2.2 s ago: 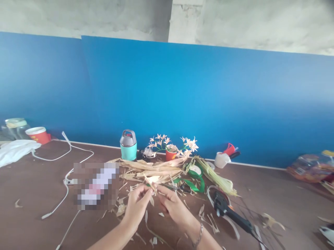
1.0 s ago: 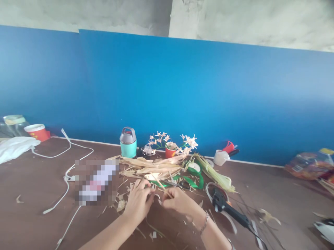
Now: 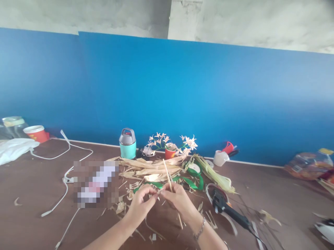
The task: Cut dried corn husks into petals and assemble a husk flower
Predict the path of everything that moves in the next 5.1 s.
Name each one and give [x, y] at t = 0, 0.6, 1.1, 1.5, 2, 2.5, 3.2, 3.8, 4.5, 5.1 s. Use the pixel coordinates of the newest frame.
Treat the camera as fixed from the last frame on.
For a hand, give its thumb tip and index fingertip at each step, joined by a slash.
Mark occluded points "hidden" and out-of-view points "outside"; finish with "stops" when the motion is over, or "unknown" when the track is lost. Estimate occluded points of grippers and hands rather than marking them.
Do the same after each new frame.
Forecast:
thin wooden stick: [173, 194] [163, 197] [171, 191] [161, 196] [157, 194] [160, 194] [158, 193] [169, 189] [170, 192] [167, 194]
small corn husk petal: [159, 192] [155, 187] [155, 185] [151, 186] [148, 186] [152, 186] [150, 186] [156, 186] hidden hidden
left hand: [157, 193]/[156, 201] [154, 188]/[155, 195] [152, 187]/[150, 199] [151, 187]/[151, 194] [150, 189]/[149, 197] [151, 189]/[150, 198] [151, 189]/[150, 197] [154, 188]/[153, 198] [146, 200]/[150, 202] [149, 199]/[149, 202]
right hand: [160, 193]/[164, 193] [158, 193]/[152, 190] [167, 190]/[160, 178] [157, 194]/[151, 186] [167, 207]/[151, 186] [170, 202]/[156, 184] [159, 198]/[150, 186] [165, 184]/[161, 181] [166, 188]/[170, 196] [159, 195]/[157, 195]

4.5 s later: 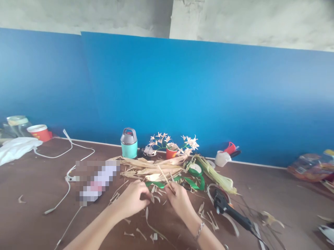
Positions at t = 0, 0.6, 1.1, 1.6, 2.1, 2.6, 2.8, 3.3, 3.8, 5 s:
thin wooden stick: [172, 192] [168, 194] [171, 194] [169, 193] [160, 195] [171, 190] [162, 194] [168, 191] [159, 194] [173, 236]
small corn husk petal: hidden [155, 195] [158, 191] [156, 188] [151, 185] [153, 182] [153, 183] [156, 183] [151, 186] hidden
left hand: [147, 200]/[151, 202] [150, 199]/[150, 202] [155, 195]/[158, 191] [152, 189]/[154, 193] [151, 187]/[149, 195] [153, 185]/[150, 194] [152, 185]/[151, 193] [154, 187]/[151, 196] [152, 188]/[150, 197] [148, 197]/[154, 196]
right hand: [167, 188]/[171, 196] [160, 195]/[158, 194] [161, 189]/[164, 198] [165, 181]/[163, 189] [158, 195]/[150, 185] [168, 186]/[165, 174] [158, 191]/[154, 181] [166, 195]/[158, 179] [159, 195]/[151, 185] [178, 195]/[178, 188]

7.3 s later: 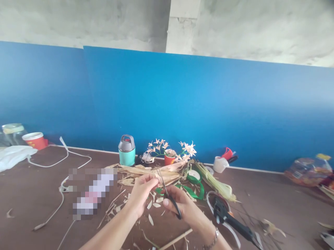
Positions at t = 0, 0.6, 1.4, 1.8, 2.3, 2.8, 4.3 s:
black-handled scissors: [168, 195] [168, 195] [167, 194] [168, 194] [167, 194] [167, 195] [178, 187]
small corn husk petal: [158, 177] [158, 177] [157, 177] [157, 177] [158, 179] [158, 181] [168, 185]
left hand: [159, 181]/[159, 185] [158, 181]/[158, 185] [159, 179]/[157, 184] [158, 179]/[158, 183] [158, 181]/[156, 185] [159, 182]/[156, 186] [168, 186]/[164, 190]
right hand: [164, 201]/[162, 196] [163, 203]/[161, 198] [162, 204]/[161, 199] [161, 202]/[162, 199] [161, 203]/[162, 200] [162, 205]/[163, 203] [168, 190]/[172, 185]

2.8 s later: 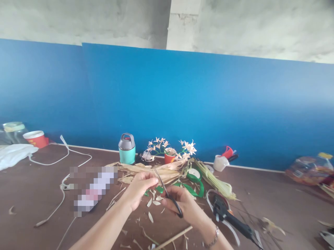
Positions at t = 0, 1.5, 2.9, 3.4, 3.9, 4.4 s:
black-handled scissors: [167, 193] [177, 185] [167, 193] stops
small corn husk petal: [158, 179] [168, 183] [159, 177] [159, 178] [158, 180] [157, 182]
left hand: [159, 181]/[156, 184] [167, 184]/[164, 188] [160, 180]/[157, 183] [159, 180]/[157, 184] [159, 182]/[156, 186] [158, 184]/[156, 187]
right hand: [161, 203]/[163, 201] [167, 188]/[172, 183] [159, 204]/[161, 197] [159, 206]/[161, 198] [159, 205]/[160, 199] [158, 206]/[160, 201]

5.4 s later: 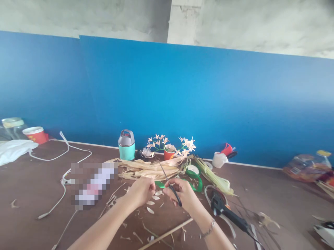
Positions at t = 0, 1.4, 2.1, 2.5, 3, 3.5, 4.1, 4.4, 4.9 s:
left hand: [152, 193]/[156, 197] [160, 176]/[157, 181] [160, 174]/[158, 181] [159, 174]/[157, 180] [159, 174]/[159, 180] [160, 176]/[159, 180] [159, 177]/[158, 179] [158, 178]/[157, 182] [158, 179]/[158, 183]
right hand: [163, 190]/[166, 189] [160, 191]/[162, 188] [158, 196]/[160, 191] [157, 196]/[161, 191] [156, 196]/[162, 193] [157, 195]/[162, 192] [157, 197]/[161, 193] [157, 198]/[161, 195] [158, 199]/[160, 196]

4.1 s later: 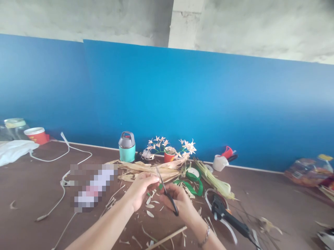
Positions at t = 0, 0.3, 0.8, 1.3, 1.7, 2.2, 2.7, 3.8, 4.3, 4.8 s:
black-handled scissors: [166, 192] [166, 192] [166, 192] [168, 191] [166, 193] [166, 193] [166, 194] [173, 187] [178, 183] [165, 192]
small corn husk petal: [159, 178] [158, 179] [158, 181] [157, 182] [157, 182] [158, 183] [157, 183] [164, 190] [167, 183] [158, 177]
left hand: [159, 179]/[158, 181] [158, 181]/[158, 185] [158, 182]/[158, 185] [157, 183]/[156, 186] [158, 184]/[158, 185] [157, 185]/[157, 186] [158, 185]/[157, 186] [163, 197]/[162, 194] [169, 186]/[165, 190] [159, 180]/[157, 181]
right hand: [157, 200]/[161, 196] [157, 201]/[161, 198] [158, 202]/[160, 199] [160, 197]/[164, 195] [159, 203]/[162, 198] [159, 206]/[162, 199] [159, 206]/[163, 199] [163, 193]/[167, 185] [168, 186]/[173, 180] [159, 200]/[161, 195]

